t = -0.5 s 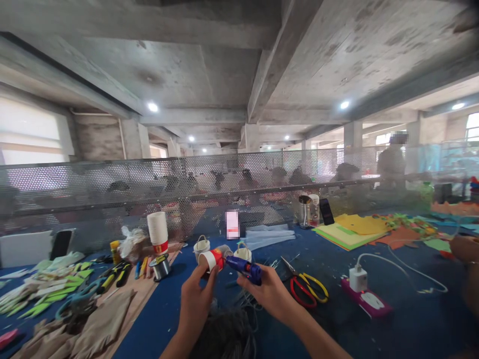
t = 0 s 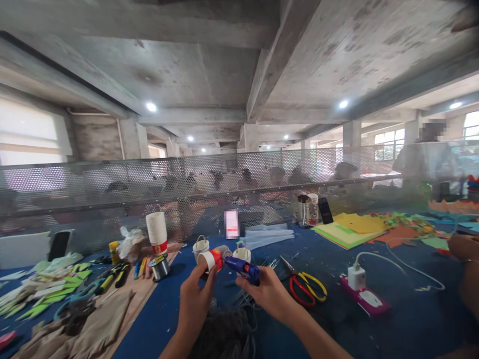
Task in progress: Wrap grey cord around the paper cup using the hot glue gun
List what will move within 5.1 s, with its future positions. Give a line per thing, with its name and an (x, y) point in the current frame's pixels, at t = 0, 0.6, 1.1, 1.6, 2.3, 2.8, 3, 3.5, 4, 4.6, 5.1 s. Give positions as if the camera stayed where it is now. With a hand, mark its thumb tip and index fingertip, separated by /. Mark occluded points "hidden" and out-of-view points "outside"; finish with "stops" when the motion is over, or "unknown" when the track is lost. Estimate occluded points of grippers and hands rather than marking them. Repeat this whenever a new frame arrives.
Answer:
blue hot glue gun: (244, 269) (244, 271) (242, 272) (243, 271) (247, 266) (250, 261) (251, 259) (251, 261) (248, 265) (247, 267) (251, 261)
left hand: (203, 269)/(201, 264) (202, 269)/(200, 263) (200, 267)/(199, 263) (200, 266)/(200, 263) (204, 271)/(204, 267) (207, 274)/(209, 270) (208, 276)/(211, 273) (204, 273)/(206, 271) (201, 272)/(201, 272) (200, 270)/(199, 267) (204, 273)/(203, 270)
right hand: (225, 282)/(231, 289) (225, 283)/(233, 292) (224, 285)/(232, 295) (224, 284)/(229, 293) (227, 278)/(227, 284) (228, 273)/(230, 283) (230, 271)/(233, 283) (228, 274)/(234, 286) (226, 279)/(227, 283) (225, 281)/(230, 288) (228, 273)/(237, 287)

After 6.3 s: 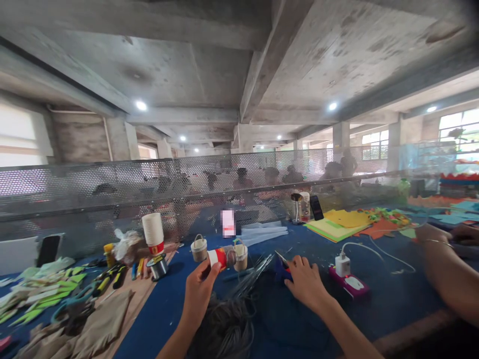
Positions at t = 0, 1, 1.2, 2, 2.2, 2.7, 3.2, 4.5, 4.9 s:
red and white paper cup with grey cord wrapping: (222, 257) (234, 271) (236, 272) stops
left hand: (206, 265)/(207, 268) (219, 274)/(223, 273) (221, 276)/(223, 279) (220, 277)/(221, 283) stops
right hand: (276, 278)/(273, 268) (235, 248)/(234, 250) (235, 247)/(234, 250) (235, 251)/(234, 254) (233, 252)/(233, 256) (232, 253)/(232, 257) (233, 252)/(232, 256) (235, 252)/(234, 256) (233, 259)/(233, 262)

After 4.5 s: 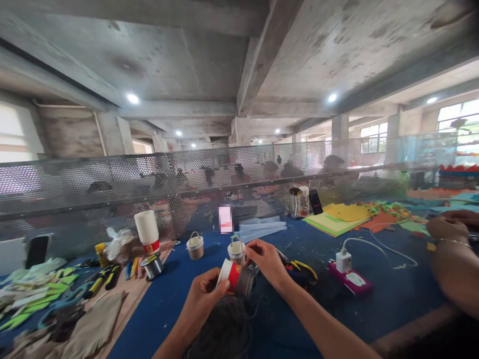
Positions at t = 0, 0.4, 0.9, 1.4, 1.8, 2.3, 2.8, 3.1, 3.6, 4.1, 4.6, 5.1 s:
red and white paper cup with grey cord wrapping: (235, 277) (234, 276) (231, 269) (227, 264) (228, 265) (226, 267) (227, 268) (228, 267) (226, 266) (215, 259) stops
left hand: (217, 281)/(218, 286) (215, 280)/(217, 285) (213, 274)/(216, 277) (211, 271)/(214, 264) (209, 270)/(213, 271) (212, 270)/(216, 267) (215, 271)/(217, 271) (216, 273)/(218, 272) (212, 270)/(214, 268) (201, 263)/(203, 262) stops
right hand: (232, 250)/(231, 254) (230, 258)/(230, 261) (230, 254)/(225, 262) (222, 273)/(220, 256) (222, 273)/(220, 256) (222, 281)/(221, 256) (221, 281)/(222, 257) (233, 252)/(224, 252) (232, 258)/(230, 258) (228, 306)/(224, 306) (228, 308)/(223, 307) (277, 276)/(279, 269)

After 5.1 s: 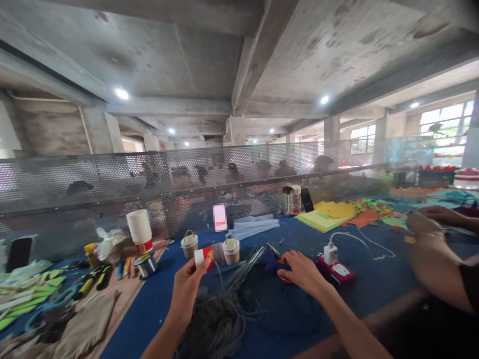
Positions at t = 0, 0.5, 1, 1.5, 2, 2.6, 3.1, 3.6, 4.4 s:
blue hot glue gun: (276, 259) (274, 240) (252, 235) (245, 253) (240, 261) stops
right hand: (269, 270)/(270, 263) (264, 249)/(262, 251) (237, 252)/(234, 252) (227, 265)/(228, 271) (224, 275)/(226, 279) (225, 274)/(228, 277) (226, 275)/(228, 276) (225, 276)/(232, 278) (226, 275)/(234, 278)

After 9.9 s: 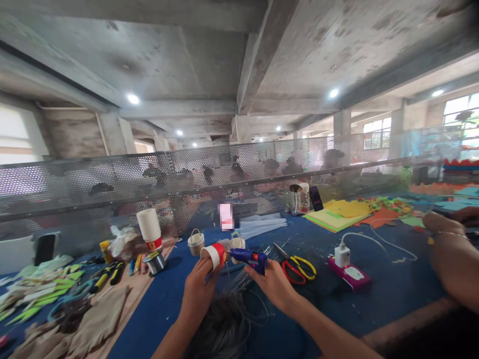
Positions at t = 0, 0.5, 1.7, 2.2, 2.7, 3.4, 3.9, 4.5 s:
right hand: (233, 268)/(232, 267) (234, 269)/(233, 271) (232, 272)/(231, 272) (232, 274)/(231, 273) (233, 271)/(233, 272) (234, 266)/(231, 264) (234, 262)/(234, 265) (223, 278)/(226, 272)

